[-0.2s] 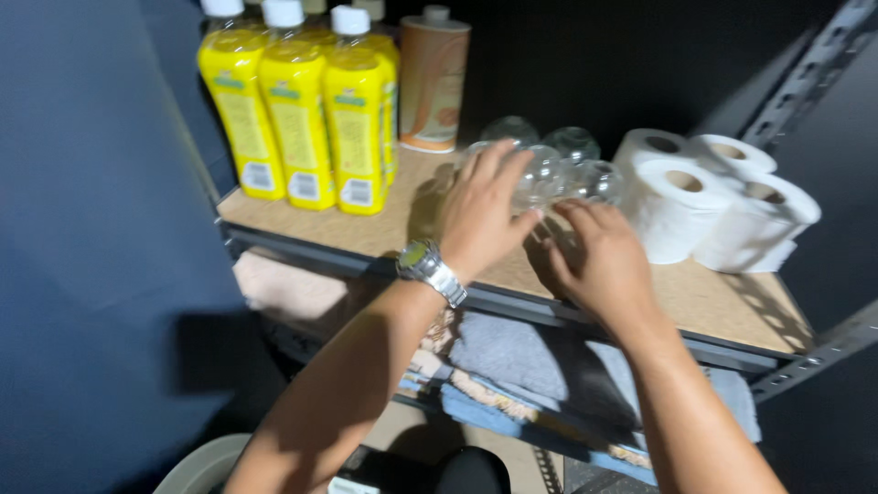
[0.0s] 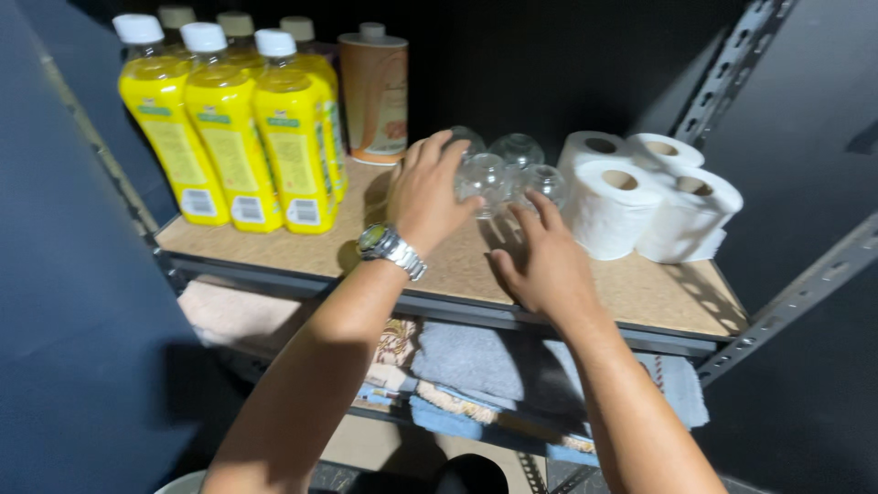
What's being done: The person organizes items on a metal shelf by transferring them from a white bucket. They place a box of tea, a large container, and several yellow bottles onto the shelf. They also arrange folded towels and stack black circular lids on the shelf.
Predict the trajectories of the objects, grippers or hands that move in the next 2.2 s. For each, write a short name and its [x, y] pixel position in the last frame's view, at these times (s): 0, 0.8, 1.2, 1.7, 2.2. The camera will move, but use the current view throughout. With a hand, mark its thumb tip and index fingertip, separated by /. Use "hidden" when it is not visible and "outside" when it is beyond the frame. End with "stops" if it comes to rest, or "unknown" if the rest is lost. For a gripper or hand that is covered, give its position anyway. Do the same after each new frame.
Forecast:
clear round glass cup: [542, 188] [524, 202] [523, 211] [470, 253] [289, 346]
left hand: [476, 204]/[464, 146] [493, 221]/[501, 181] [497, 219]/[505, 188] [471, 280]/[454, 214] [270, 370]/[246, 308]
right hand: [496, 256]/[509, 209] [510, 249]/[527, 194] [510, 232]/[542, 195] [469, 290]/[473, 207] [286, 403]/[311, 297]

